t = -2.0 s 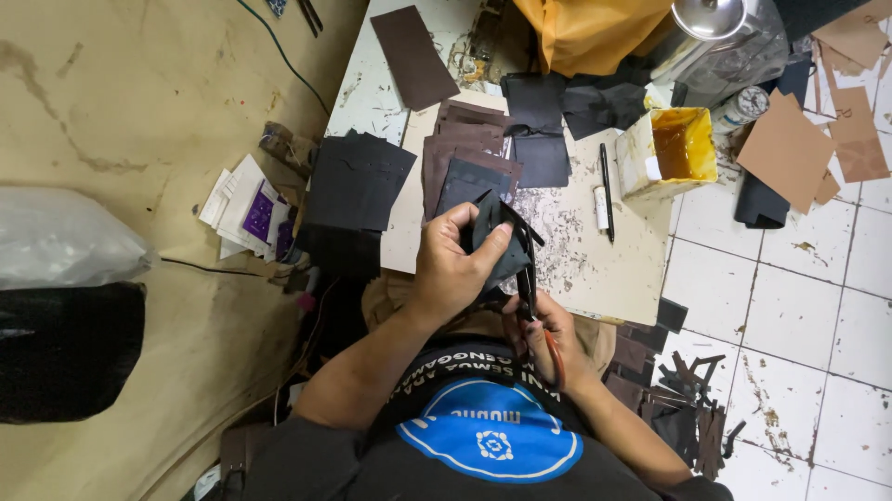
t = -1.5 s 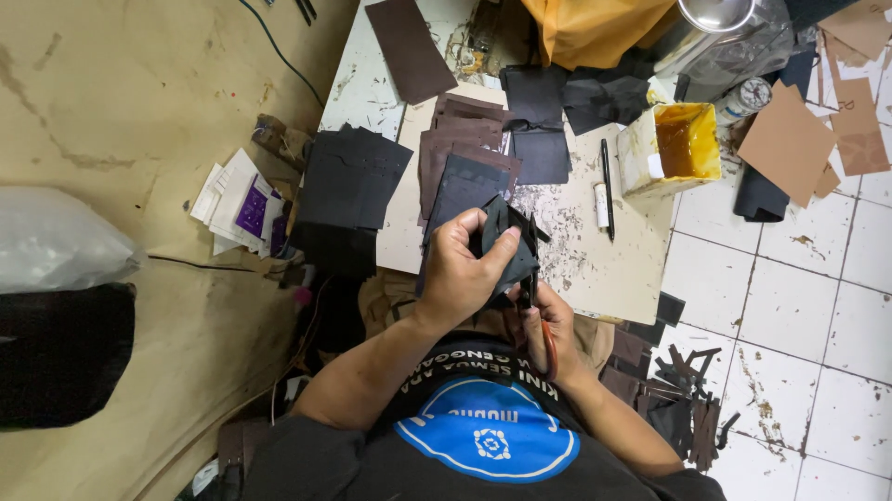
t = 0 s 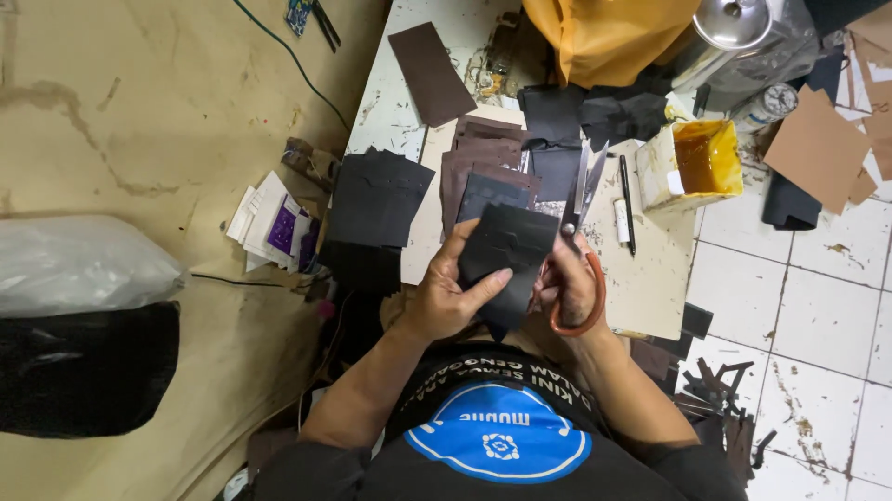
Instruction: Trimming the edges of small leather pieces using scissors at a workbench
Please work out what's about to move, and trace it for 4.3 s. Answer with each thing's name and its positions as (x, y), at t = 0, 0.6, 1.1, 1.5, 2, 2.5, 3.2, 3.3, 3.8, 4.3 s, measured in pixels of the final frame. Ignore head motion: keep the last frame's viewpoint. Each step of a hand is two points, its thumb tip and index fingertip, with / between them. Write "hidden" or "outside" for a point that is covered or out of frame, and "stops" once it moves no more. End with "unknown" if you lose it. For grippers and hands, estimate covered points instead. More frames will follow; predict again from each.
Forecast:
red-handled scissors: (573, 234) (556, 254) (547, 317) (550, 323) (570, 295) (563, 271) (589, 275) (590, 270) (592, 270) (582, 268)
black leather piece: (507, 262) (498, 284) (513, 286) (516, 291) (462, 263) (372, 196) (375, 205) stops
black leather piece: (491, 196) (491, 196) (491, 196) (491, 196) (491, 196) (491, 196) (491, 196) (491, 196) (490, 245) (491, 251)
left hand: (508, 275)/(498, 223) (511, 255)/(510, 238) (518, 252)/(515, 208) (524, 259)/(523, 214) (461, 220)/(441, 184) (394, 174)/(340, 155) (527, 278)/(523, 277) (517, 260)/(507, 260) (491, 206)/(485, 173) (494, 187)/(484, 189)
right hand: (551, 234)/(545, 237) (518, 267)/(533, 246) (546, 321)/(513, 297) (548, 335)/(524, 320) (580, 310)/(545, 300) (583, 279)/(545, 281) (618, 278)/(564, 279) (619, 272)/(565, 273) (609, 270)/(568, 271) (576, 272)/(559, 274)

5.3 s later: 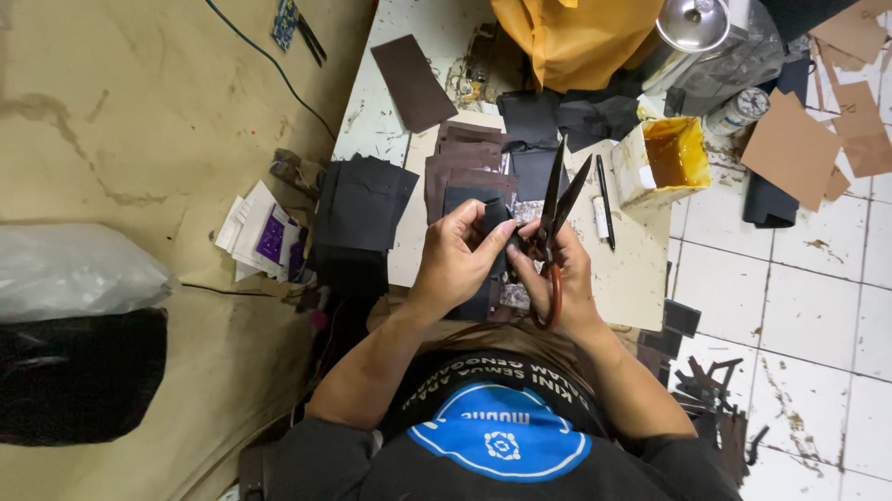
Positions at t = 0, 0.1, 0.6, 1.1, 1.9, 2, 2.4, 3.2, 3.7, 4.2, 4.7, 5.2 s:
red-handled scissors: (546, 238) (551, 236) (566, 230) (575, 233) (549, 293) (548, 294) (547, 296) (549, 299) (550, 297) (547, 295) (549, 302) (550, 304)
black leather piece: (495, 234) (492, 238) (495, 241) (503, 236) (496, 219) (495, 220) (492, 220) (496, 222) (502, 228) (499, 230) (516, 264) (515, 272)
left hand: (509, 225)/(501, 229) (507, 225)/(495, 226) (499, 233)/(482, 234) (511, 235)/(484, 237) (504, 217)/(475, 225) (505, 218)/(477, 226) (502, 220)/(475, 227) (505, 221)/(473, 226) (505, 226)/(483, 231) (502, 223)/(496, 230) (521, 232)/(515, 243) (523, 237)/(517, 249)
right hand: (511, 249)/(525, 231) (515, 240)/(528, 226) (527, 244)/(544, 226) (534, 244)/(551, 230) (548, 312)/(532, 301) (545, 310)/(531, 301) (548, 311)/(535, 313) (550, 314)/(542, 322) (555, 317)/(535, 316) (552, 311)/(534, 314) (560, 313)/(521, 310) (555, 308)/(530, 315)

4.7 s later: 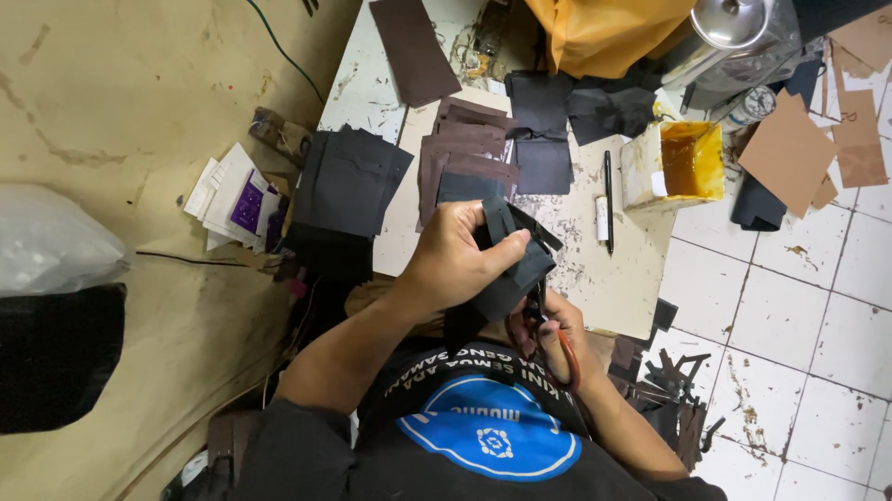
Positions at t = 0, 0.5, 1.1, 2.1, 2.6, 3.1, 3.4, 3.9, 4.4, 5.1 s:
red-handled scissors: (541, 309) (541, 309) (549, 292) (526, 307) (587, 290) (595, 282) (558, 326) (587, 298) (574, 271) (582, 261)
black leather piece: (511, 269) (509, 276) (503, 272) (353, 184) stops
left hand: (521, 235)/(513, 247) (522, 242)/(514, 253) (516, 238)/(513, 244) (511, 267)/(517, 239) (507, 274)/(517, 242) (505, 333)/(510, 329) (533, 341)/(528, 291) (509, 278)/(514, 261) (482, 245)/(487, 216) (462, 196)/(463, 154)
right hand: (552, 323)/(510, 312) (546, 316)/(519, 317) (556, 307)/(523, 303) (544, 310)/(503, 321) (610, 294)/(561, 294) (620, 283)/(567, 285) (562, 338)/(531, 330) (612, 305)/(561, 299) (592, 272)/(552, 268) (580, 267)/(556, 264)

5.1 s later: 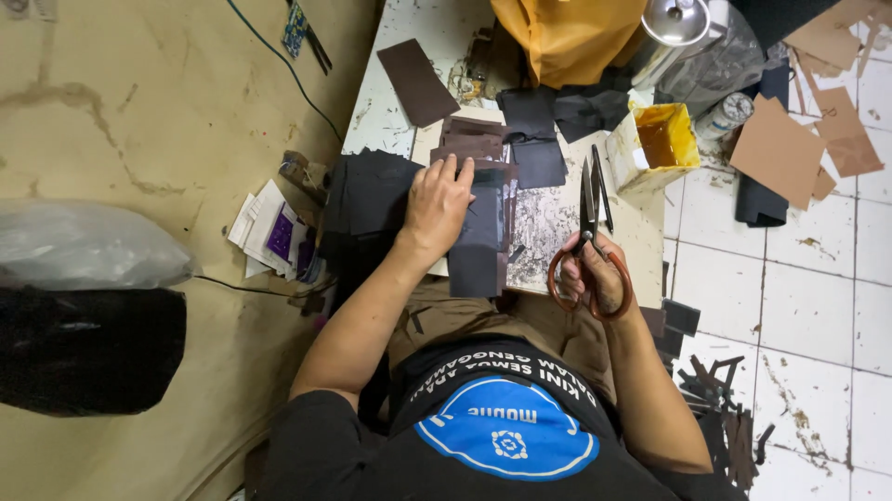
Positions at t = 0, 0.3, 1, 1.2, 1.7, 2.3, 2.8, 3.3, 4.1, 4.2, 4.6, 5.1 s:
red-handled scissors: (588, 237) (590, 233) (582, 226) (567, 217) (561, 218) (570, 255) (557, 284) stops
black leather piece: (478, 231) (477, 227) (502, 198) (502, 210) (505, 218) (504, 210) (522, 209) stops
left hand: (473, 199)/(470, 159) (470, 199)/(473, 156) (500, 199)/(490, 184) (507, 211)/(507, 194) (522, 214)/(507, 213) (506, 208)/(496, 199) (521, 206)/(513, 198) (522, 204)/(514, 202) stops
right hand: (586, 241)/(565, 244) (587, 240)/(566, 244) (529, 247)/(551, 220) (512, 240)/(546, 214) (530, 228)/(541, 213) (560, 265)/(545, 260) (560, 297)/(544, 299) (560, 297)/(545, 304) (568, 298)/(539, 305) stops

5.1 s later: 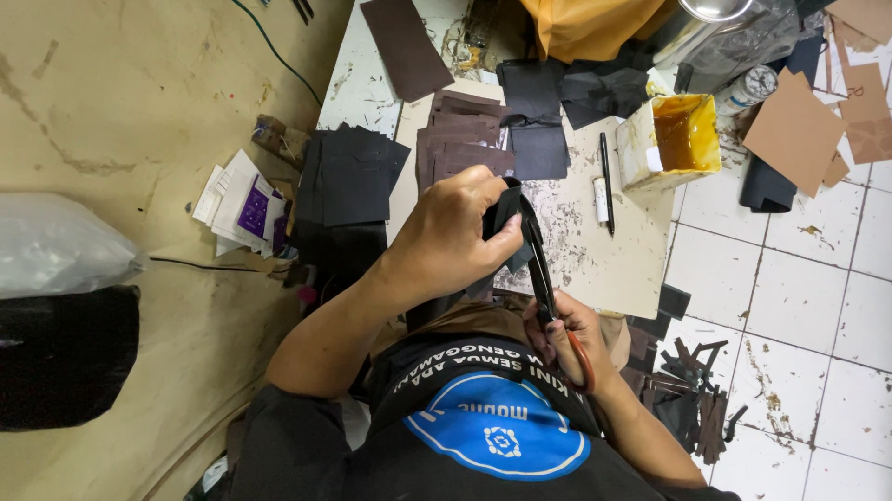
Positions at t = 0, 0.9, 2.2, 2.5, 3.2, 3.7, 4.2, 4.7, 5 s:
black leather piece: (507, 225) (514, 270) (521, 277) (519, 274) stops
left hand: (513, 217)/(494, 219) (512, 234)/(503, 242) (518, 245)/(500, 262) (515, 242)/(499, 260) (512, 245)/(491, 265) stops

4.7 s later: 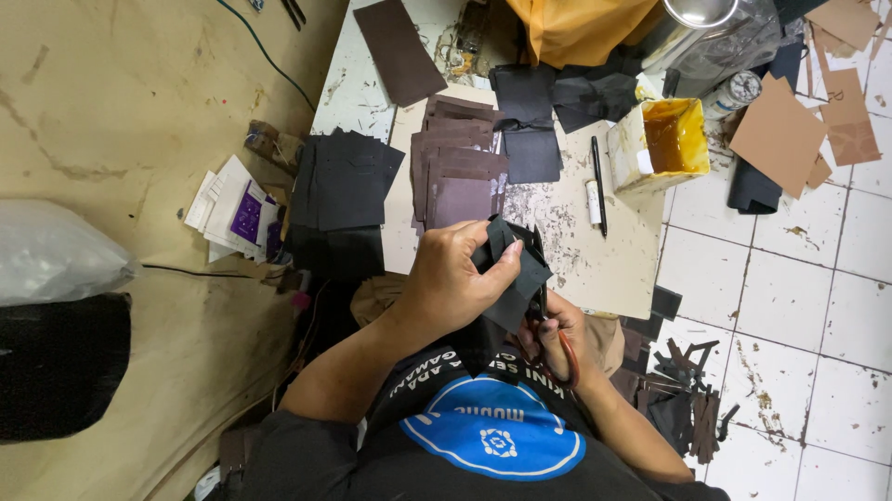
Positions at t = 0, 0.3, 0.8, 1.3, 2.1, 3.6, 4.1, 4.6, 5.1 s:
red-handled scissors: (541, 306) (539, 306) (554, 288) (546, 292) (541, 305) (551, 279) (560, 234) (556, 230) (544, 247)
black leather piece: (514, 276) (512, 275) (512, 269) (506, 261) (495, 255) (490, 256) (504, 244) (409, 208) (354, 195)
left hand: (511, 246)/(492, 265) (507, 245)/(488, 265) (509, 245)/(494, 258) (502, 241)/(489, 254) (492, 237)/(471, 247) (488, 238)/(480, 244) (496, 244)/(497, 225) (386, 203)/(372, 165) (528, 228)/(511, 172)
right hand: (551, 316)/(521, 325) (547, 314)/(520, 323) (566, 300)/(531, 298) (557, 302)/(525, 301) (533, 322)/(522, 318) (555, 288)/(524, 288) (569, 231)/(540, 242) (551, 234)/(533, 239) (551, 255)/(521, 257)

